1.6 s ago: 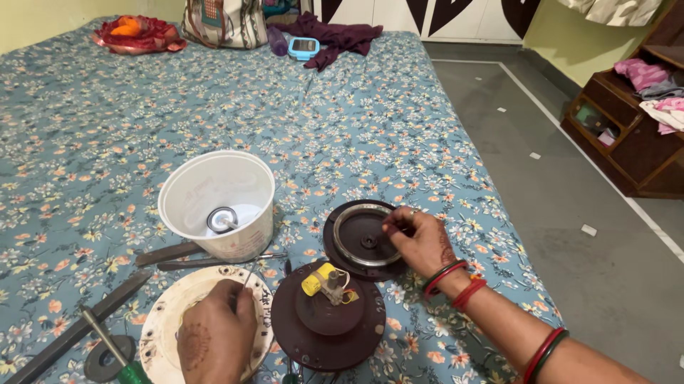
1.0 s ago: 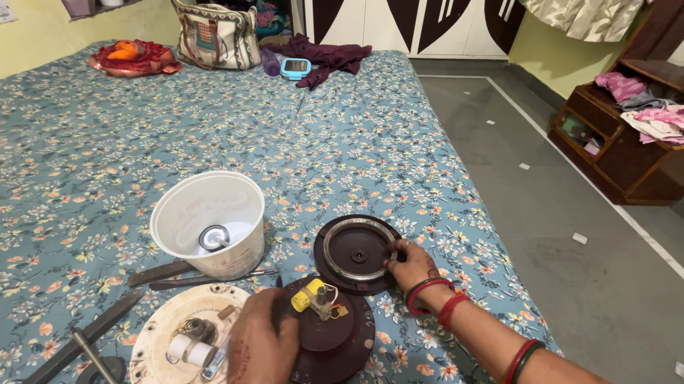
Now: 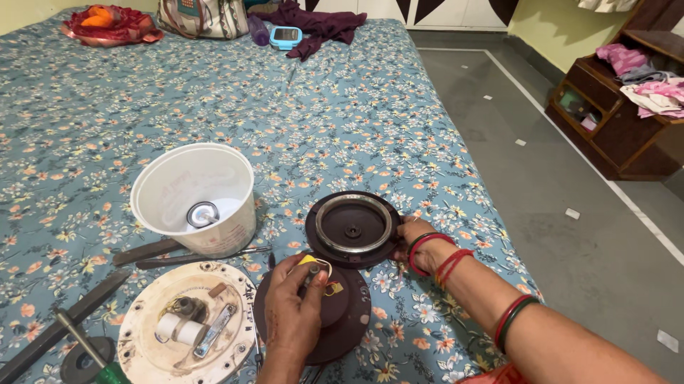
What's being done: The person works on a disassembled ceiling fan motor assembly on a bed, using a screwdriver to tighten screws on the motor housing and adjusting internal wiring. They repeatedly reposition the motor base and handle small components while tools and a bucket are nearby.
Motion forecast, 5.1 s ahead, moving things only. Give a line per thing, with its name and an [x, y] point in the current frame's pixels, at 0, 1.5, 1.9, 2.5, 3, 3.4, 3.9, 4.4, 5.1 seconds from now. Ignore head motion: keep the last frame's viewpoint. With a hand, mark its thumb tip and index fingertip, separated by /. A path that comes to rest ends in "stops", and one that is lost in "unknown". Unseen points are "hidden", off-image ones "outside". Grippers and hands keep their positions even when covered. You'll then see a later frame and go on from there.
dark brown fan motor housing with yellow capacitor: [318, 310] [323, 305] [327, 307] [325, 302] [330, 299] [333, 300] [332, 297] [328, 293] [324, 287]
left hand: [324, 275]/[313, 265] [326, 276]/[320, 267] [329, 282]/[331, 270] [295, 303]/[265, 311] [286, 292]/[265, 292] [285, 307]/[272, 314] [292, 313]/[278, 329] [287, 311]/[281, 321] [297, 319]/[268, 302]
right hand: [396, 229]/[388, 221] [369, 258]/[355, 266] [366, 256]/[355, 264] [357, 251]/[350, 259] [368, 268]/[375, 264] [371, 269]/[373, 260] [373, 277]/[365, 257] [372, 274]/[365, 256] [366, 270]/[361, 267]

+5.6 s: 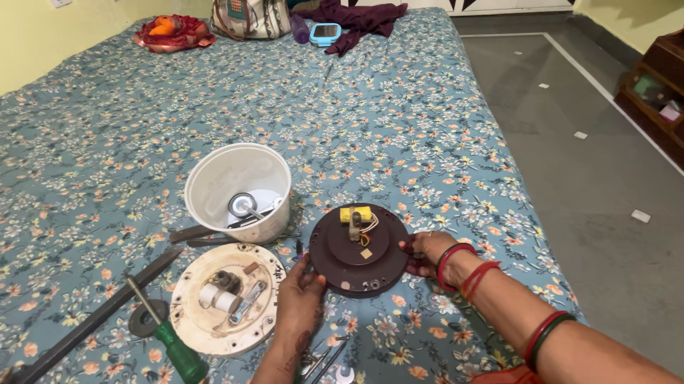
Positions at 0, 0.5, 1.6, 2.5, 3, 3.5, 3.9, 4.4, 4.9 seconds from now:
left hand: [322, 277]/[312, 253] [346, 334]/[346, 326] [364, 287]/[364, 278] [363, 294]/[368, 286] [365, 291]/[363, 287] [367, 291]/[363, 284] [338, 301]/[333, 304] [288, 332]/[288, 322] [293, 322]/[293, 318]
right hand: [408, 246]/[404, 242] [404, 246]/[404, 243] [392, 262]/[404, 251] [393, 264]/[404, 253] [394, 264]/[404, 253] [395, 262]/[403, 251] [395, 260]/[405, 252] stops

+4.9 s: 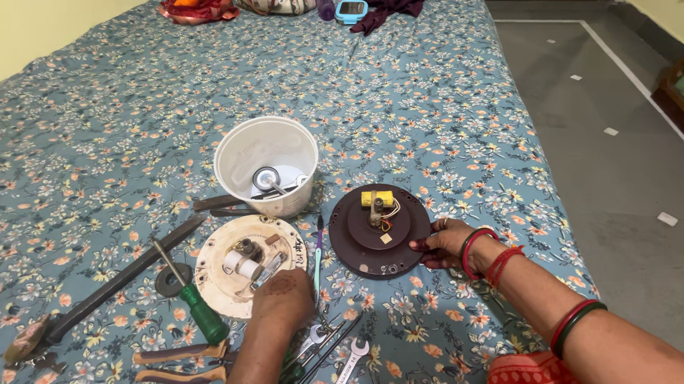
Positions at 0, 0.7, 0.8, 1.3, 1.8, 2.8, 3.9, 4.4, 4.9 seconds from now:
left hand: [308, 299]/[308, 296] [327, 305]/[326, 304] [332, 301]/[330, 301] [389, 272]/[389, 257] [388, 275]/[392, 269] [385, 274]/[384, 269] [389, 283]/[391, 273] [342, 284]/[341, 282] [317, 306]/[327, 299]

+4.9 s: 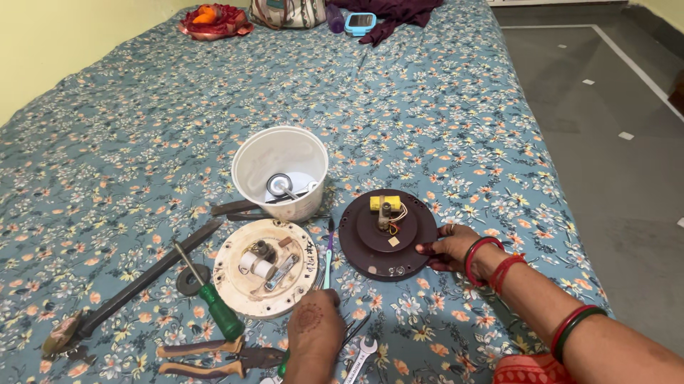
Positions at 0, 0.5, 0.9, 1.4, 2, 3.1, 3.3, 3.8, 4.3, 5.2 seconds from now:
left hand: [328, 310]/[338, 303] [367, 292]/[361, 289] [391, 264]/[394, 254] [396, 273]/[399, 265] [394, 278]/[398, 271] [399, 276]/[400, 271] [396, 276]/[402, 273] [395, 276]/[401, 274] [391, 277]/[403, 276] [397, 276]/[401, 274]
right hand: [419, 247]/[427, 240] [419, 249]/[430, 242] [413, 257]/[427, 255] [411, 256]/[425, 255] [409, 259]/[421, 259] [411, 257]/[426, 255] [411, 257]/[428, 254] [412, 257]/[430, 253] stops

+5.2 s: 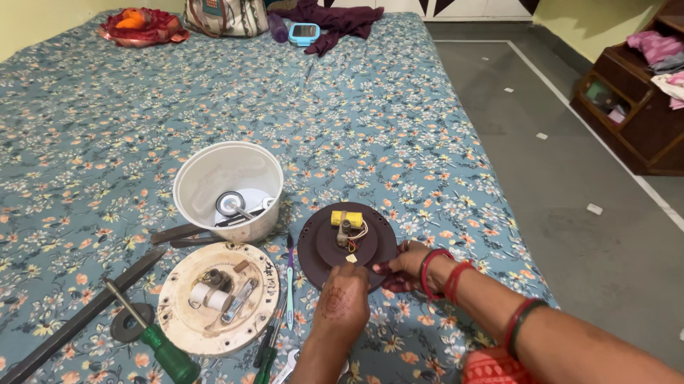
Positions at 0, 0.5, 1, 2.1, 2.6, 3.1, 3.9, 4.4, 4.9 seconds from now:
left hand: [359, 288]/[362, 285] [370, 283]/[365, 275] [365, 285]/[364, 280] [333, 293]/[338, 283] [336, 289]/[336, 281] [335, 290]/[342, 280] [350, 289]/[351, 284] [356, 287]/[360, 275] [357, 300]/[359, 295]
right hand: [376, 266]/[385, 263] [380, 261]/[390, 260] [374, 266]/[393, 260] [355, 289]/[354, 290] [349, 296]/[349, 284] [352, 298]/[359, 291] [362, 294]/[363, 285] [396, 305]/[387, 292] [375, 280]/[378, 284]

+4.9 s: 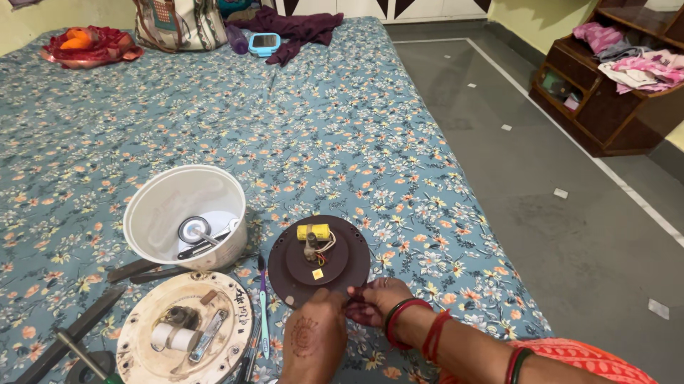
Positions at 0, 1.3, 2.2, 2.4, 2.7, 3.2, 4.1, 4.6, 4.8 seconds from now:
dark brown fan motor housing with yellow capacitor: [318, 261] [313, 268] [312, 272] [314, 268] [313, 268] [312, 272] stops
left hand: [336, 314]/[337, 308] [305, 298]/[304, 293] [282, 318]/[275, 317] [263, 301]/[262, 286] [274, 312]/[282, 322] [267, 305]/[263, 309] [330, 311]/[329, 307] stops
right hand: [354, 289]/[358, 293] [342, 298]/[345, 306] [367, 268]/[362, 259] [359, 290]/[364, 279] [366, 256]/[366, 249] [355, 290]/[359, 281] [348, 288]/[357, 284] [352, 281]/[357, 282] [351, 281]/[356, 282]

